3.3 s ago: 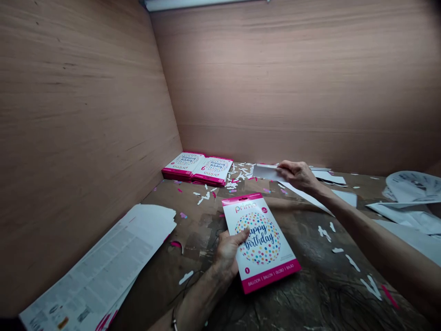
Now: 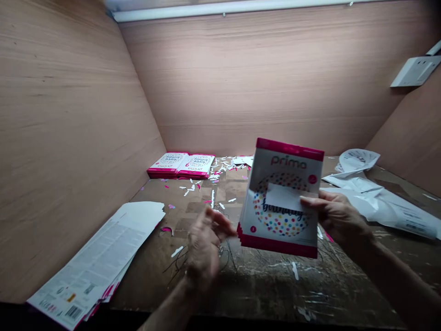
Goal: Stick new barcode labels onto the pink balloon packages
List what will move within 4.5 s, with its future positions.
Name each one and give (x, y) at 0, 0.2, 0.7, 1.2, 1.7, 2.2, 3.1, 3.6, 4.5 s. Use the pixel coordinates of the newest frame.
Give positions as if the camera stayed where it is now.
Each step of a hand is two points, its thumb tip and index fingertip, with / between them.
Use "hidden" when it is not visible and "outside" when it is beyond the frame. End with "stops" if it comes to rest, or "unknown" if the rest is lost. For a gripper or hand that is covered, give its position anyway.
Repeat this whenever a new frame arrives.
stack of pink balloon packages: (283, 198) (287, 207) (281, 240) (273, 245) (269, 243) (268, 241) (268, 240) (266, 241) (264, 242)
white paper band: (285, 198) (292, 201) (240, 225) (267, 237) (267, 238) (268, 236) (260, 236) (230, 238) (263, 240)
left hand: (217, 211)/(227, 214) (248, 234)/(270, 231) (239, 220)/(235, 218) (247, 239)/(252, 241) (257, 245)/(257, 246) (263, 244)/(260, 247) (248, 250)/(256, 240) (230, 240)/(231, 244) (265, 252)/(264, 257)
right hand: (299, 199)/(296, 193) (304, 205)/(301, 198) (295, 235)/(292, 236) (276, 236)/(285, 249) (279, 241)/(271, 240) (279, 258)/(266, 235) (280, 264)/(269, 236) unknown

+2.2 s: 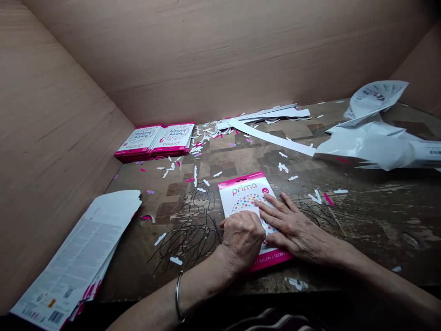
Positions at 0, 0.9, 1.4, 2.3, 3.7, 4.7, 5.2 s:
white paper band: (255, 213) (245, 216) (209, 226) (249, 219) (260, 212) stops
left hand: (249, 223)/(248, 223) (231, 235)/(240, 222) (208, 228)/(211, 230) (251, 232)/(250, 236) (264, 303)/(257, 222) unknown

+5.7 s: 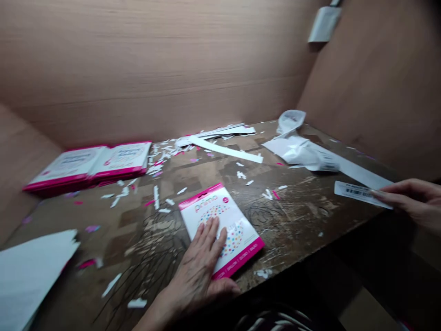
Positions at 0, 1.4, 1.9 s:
left hand: (231, 294)/(227, 230) (237, 301)/(227, 233) (237, 299)/(227, 234)

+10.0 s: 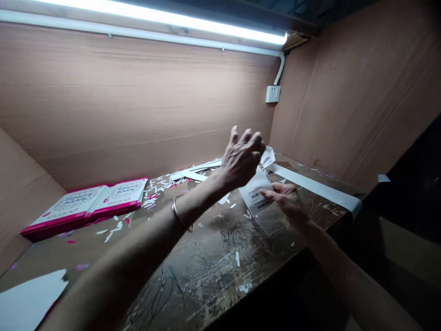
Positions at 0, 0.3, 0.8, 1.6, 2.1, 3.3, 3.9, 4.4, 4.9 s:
long strip of label backing paper: (258, 193) (261, 184) (263, 195) (260, 197) (262, 198) (267, 199) (267, 200) (272, 190) (266, 193)
white barcode label: hidden hidden hidden hidden hidden (353, 215) (347, 217) (332, 210) (332, 210)
left hand: (251, 159)/(248, 160) (260, 182)/(262, 190) (276, 204)/(274, 205) (272, 203)/(275, 209) (274, 206)/(274, 211) (271, 200)/(270, 202) (269, 198)/(269, 200) (268, 184)/(272, 189) (272, 198)/(271, 201)
right hand: (261, 193)/(260, 195) (269, 193)/(269, 195) (276, 209)/(272, 204) (277, 213)/(273, 210) (277, 217)/(274, 217) (344, 207)/(356, 213) (350, 208)/(363, 212) (282, 202)/(288, 190) (277, 206)/(275, 202)

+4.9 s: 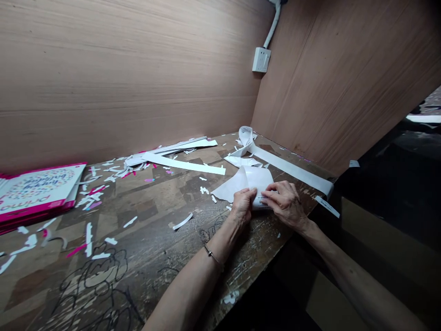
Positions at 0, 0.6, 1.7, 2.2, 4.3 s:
long strip of label backing paper: (254, 183) (255, 184) (253, 185) (253, 181) (245, 179)
left hand: (261, 190)/(258, 192) (259, 187)/(257, 191) (254, 183)/(254, 185) (254, 175)/(254, 178) (261, 181)/(258, 187)
right hand: (265, 198)/(263, 194) (266, 203)/(262, 205) unknown

